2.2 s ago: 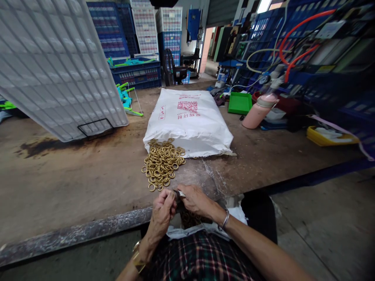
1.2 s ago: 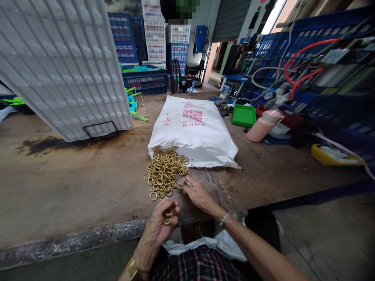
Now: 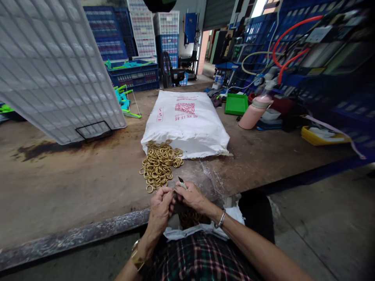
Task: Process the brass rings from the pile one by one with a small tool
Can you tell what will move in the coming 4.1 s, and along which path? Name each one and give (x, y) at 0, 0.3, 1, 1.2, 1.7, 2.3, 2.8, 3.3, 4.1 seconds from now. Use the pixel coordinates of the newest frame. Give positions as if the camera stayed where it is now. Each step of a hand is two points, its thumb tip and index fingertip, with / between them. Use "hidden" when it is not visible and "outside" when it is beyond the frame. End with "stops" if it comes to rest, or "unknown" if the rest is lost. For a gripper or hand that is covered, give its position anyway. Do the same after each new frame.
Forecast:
small white-handled trimming knife: (182, 183) (185, 182) (184, 191) (182, 192) (179, 192) (174, 173) (179, 170) (191, 169) (187, 178)
handful of brass rings: (170, 207) (170, 209) (173, 207) (172, 208) (168, 210) (163, 212) (163, 210) hidden hidden
brass ring: (174, 190) (176, 192) (179, 189) (178, 189) (176, 189) (168, 198) hidden hidden hidden
brass ring: hidden hidden hidden hidden hidden hidden hidden (183, 179) (180, 187)
left hand: (174, 189)/(173, 194) (175, 191)/(176, 196) (178, 189)/(175, 194) (178, 188)/(175, 194) (175, 189)/(173, 195) (168, 194)/(169, 201) (167, 196)/(167, 194) (177, 189)/(174, 188) (181, 185)/(181, 190)
right hand: (175, 188)/(178, 194) (176, 186)/(179, 193) (182, 193)/(181, 196) (183, 196)/(180, 197) (183, 196)/(178, 195) (174, 175)/(173, 172) (177, 171)/(175, 173) (186, 175)/(184, 175) (182, 183)/(185, 188)

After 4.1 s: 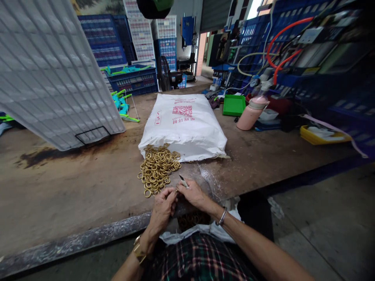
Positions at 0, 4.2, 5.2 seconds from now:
small white-handled trimming knife: (184, 182) hidden (152, 153)
pile of brass rings: (158, 169) (160, 172) (162, 178)
left hand: (177, 190)/(178, 194) (142, 164)/(141, 158) (145, 165)/(147, 161)
right hand: (179, 186)/(182, 191) (156, 155)/(149, 154) (153, 155)/(147, 155)

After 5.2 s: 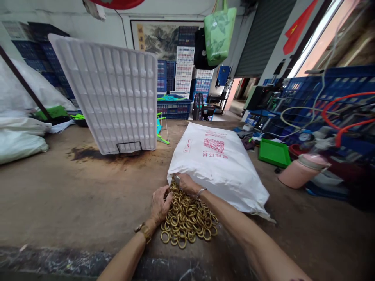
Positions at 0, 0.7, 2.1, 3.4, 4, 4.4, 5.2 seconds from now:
small white-handled trimming knife: (177, 180) (183, 193) (220, 243) (237, 225) (236, 251) (227, 253) (214, 268)
pile of brass rings: (186, 216) (188, 221) (194, 221) stops
brass ring: hidden hidden (217, 233) (226, 226) (217, 257) (215, 261) (212, 264)
left hand: (170, 193)/(172, 188) (174, 195)/(176, 191) (164, 219)/(159, 203) (208, 262)/(209, 244) (213, 260)/(217, 256) (220, 267)/(218, 271) (215, 266)/(211, 273)
right hand: (178, 183)/(171, 180) (187, 198)/(176, 196) (230, 250)/(220, 241) (231, 227)/(228, 223) (223, 250)/(223, 257) (215, 257)/(216, 265) (220, 279)/(211, 273)

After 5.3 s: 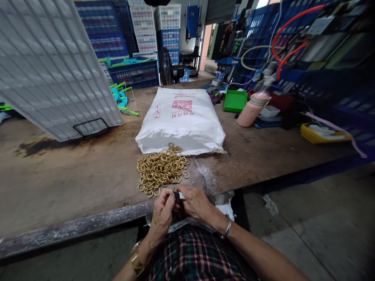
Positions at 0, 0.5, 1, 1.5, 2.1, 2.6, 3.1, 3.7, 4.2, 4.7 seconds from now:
small white-handled trimming knife: (180, 195) (192, 177) (188, 173) (182, 190) (183, 186) (179, 196) (179, 196) (184, 176) (182, 169) (184, 175)
brass ring: (175, 191) (188, 205) hidden hidden hidden hidden hidden hidden hidden hidden
brass ring: (186, 174) (186, 174) (184, 174) (171, 193) (174, 194) (173, 194) (173, 195) hidden hidden hidden
left hand: (176, 193)/(175, 199) (185, 203)/(187, 213) (175, 196)/(174, 198) (173, 193)/(174, 199) (174, 193)/(175, 201) (173, 193)/(173, 200) (173, 194)/(173, 203) (173, 196)/(178, 206) (167, 194)/(167, 197) (171, 180)/(170, 179)
right hand: (186, 199)/(179, 198) (194, 181)/(189, 178) (190, 176)/(187, 173) (174, 190)/(174, 193) (176, 187)/(178, 195) (184, 201)/(178, 202) (184, 200)/(178, 199) (183, 178)/(180, 176) (178, 169)/(177, 171) (176, 177)/(177, 181)

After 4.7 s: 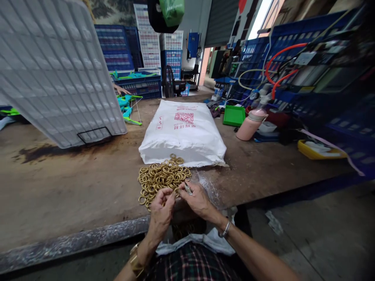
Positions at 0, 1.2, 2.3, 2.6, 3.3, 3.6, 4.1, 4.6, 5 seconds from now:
small white-handled trimming knife: (187, 188) (183, 195) (185, 188) (178, 176) (181, 182) (182, 185) (180, 185) (179, 191) (175, 194)
brass ring: (176, 192) (174, 203) (173, 209) (167, 211) hidden hidden hidden hidden hidden
left hand: (175, 193)/(173, 192) (175, 203)/(175, 211) (173, 207)/(175, 217) (167, 207)/(169, 205) (170, 189)/(169, 186) (171, 188)/(172, 192) (172, 190)/(173, 195) (170, 190)/(169, 195) (169, 191)/(168, 198)
right hand: (179, 190)/(180, 194) (176, 195)/(177, 204) (185, 188)/(180, 187) (180, 178)/(178, 174) unknown

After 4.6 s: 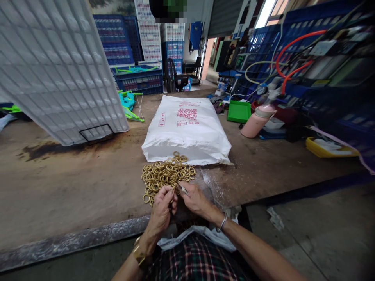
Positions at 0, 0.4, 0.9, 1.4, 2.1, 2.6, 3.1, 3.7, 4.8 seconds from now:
small white-handled trimming knife: (183, 190) (179, 193) (184, 182) (183, 188) (182, 194) (184, 195) (179, 204) (176, 204) (184, 199)
handful of brass rings: hidden hidden hidden (165, 208) (170, 216) (173, 221) hidden hidden (169, 229)
brass ring: hidden hidden hidden (171, 194) (174, 206) (176, 203) (175, 201) (173, 206) hidden
left hand: (175, 189)/(173, 194) (173, 191)/(173, 197) (173, 195)/(171, 200) (169, 192)/(168, 195) (175, 202)/(174, 207) (175, 203)/(175, 208) (174, 201)/(173, 205) (173, 206)/(171, 210) (173, 210)/(170, 215)
right hand: (180, 190)/(180, 195) (183, 196)/(178, 197) (184, 185)/(183, 187) (174, 189)/(174, 196) (174, 195)/(178, 204) (176, 196)/(181, 204) (185, 209)/(178, 209) (184, 203)/(179, 200) (175, 203)/(177, 211)

